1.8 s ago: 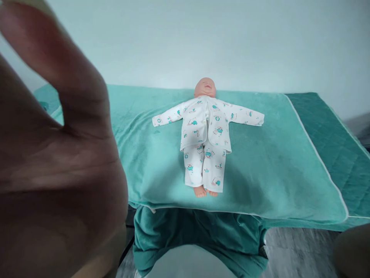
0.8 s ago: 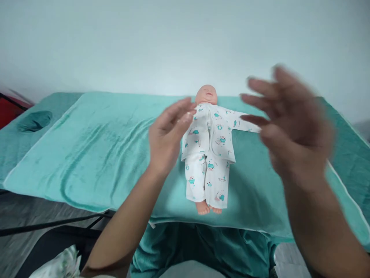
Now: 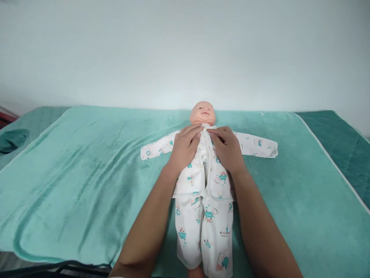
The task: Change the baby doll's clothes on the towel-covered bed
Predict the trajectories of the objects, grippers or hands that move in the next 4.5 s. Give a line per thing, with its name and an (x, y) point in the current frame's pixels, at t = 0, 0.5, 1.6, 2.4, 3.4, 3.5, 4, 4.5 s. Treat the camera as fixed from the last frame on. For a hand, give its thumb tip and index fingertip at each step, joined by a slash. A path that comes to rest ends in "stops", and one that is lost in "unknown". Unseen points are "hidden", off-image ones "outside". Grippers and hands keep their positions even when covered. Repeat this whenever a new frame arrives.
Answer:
left hand: (199, 134)/(207, 130) (198, 140)/(203, 136) (204, 147)/(204, 148) (206, 148)/(207, 152) (205, 167)/(203, 167) (205, 170)/(203, 170) stops
right hand: (212, 134)/(206, 131) (215, 135)/(212, 132) (210, 148)/(211, 151) (206, 154)/(207, 149) (210, 168)/(219, 176) (210, 167)/(218, 176) (203, 164)/(211, 173) (201, 166)/(211, 173)

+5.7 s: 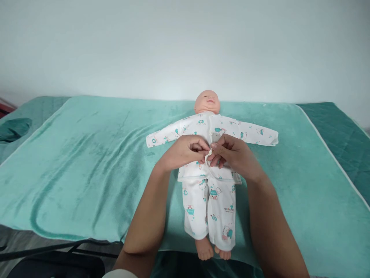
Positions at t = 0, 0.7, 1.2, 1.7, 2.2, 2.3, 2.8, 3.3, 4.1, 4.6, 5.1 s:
left hand: (208, 156)/(208, 154) (209, 159)/(208, 154) (185, 126)/(187, 125) (160, 147)/(158, 133) (147, 147)/(147, 134) (148, 148)/(147, 135) (184, 234)/(187, 228) (184, 242)/(184, 244) (213, 247)/(222, 242) (205, 260)/(211, 262) (184, 155)/(185, 151)
right hand: (210, 143)/(216, 152) (215, 142)/(220, 151) (224, 132)/(222, 124) (251, 142)/(256, 130) (256, 168)/(260, 154) (250, 188)/(252, 173) (214, 244)/(208, 236) (211, 253)/(202, 254) (234, 260)/(235, 265) (238, 260)/(238, 259) (239, 158)/(237, 154)

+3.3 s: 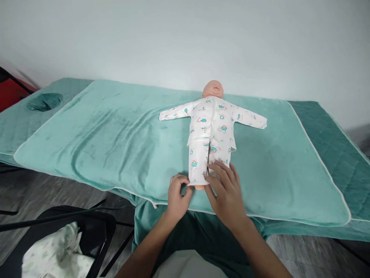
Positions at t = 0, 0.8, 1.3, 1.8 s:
left hand: (188, 184)/(189, 184) (210, 183)/(216, 178) (204, 190)/(208, 188) (192, 124)/(193, 124)
right hand: (209, 182)/(203, 180) (224, 188)/(224, 189) (227, 192)/(227, 191) (233, 129)/(232, 129)

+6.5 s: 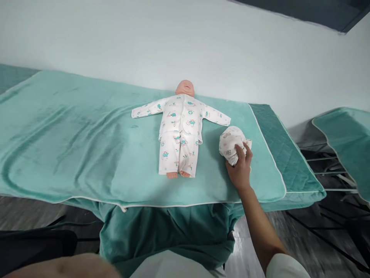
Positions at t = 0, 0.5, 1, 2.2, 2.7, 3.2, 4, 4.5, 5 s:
right hand: (229, 160)/(235, 145) (222, 157)/(229, 138) (231, 149)/(233, 136) (187, 98)/(185, 97) (187, 99)/(184, 94) (187, 99)/(185, 94) (190, 100)/(188, 96) (187, 106)/(187, 97) (186, 111)/(186, 103)

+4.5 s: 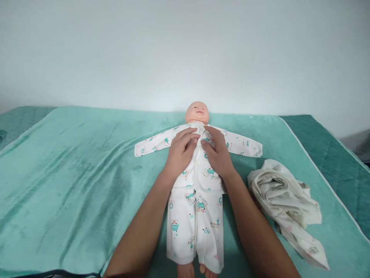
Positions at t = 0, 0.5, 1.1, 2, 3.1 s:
left hand: (196, 139)/(202, 138) (197, 143)/(202, 141) (197, 142)/(201, 141) (198, 144)/(201, 143) (198, 164)/(193, 164)
right hand: (204, 142)/(203, 129) (204, 151)/(203, 139) (208, 149)/(200, 144) (208, 149)/(201, 145) (200, 157)/(199, 161)

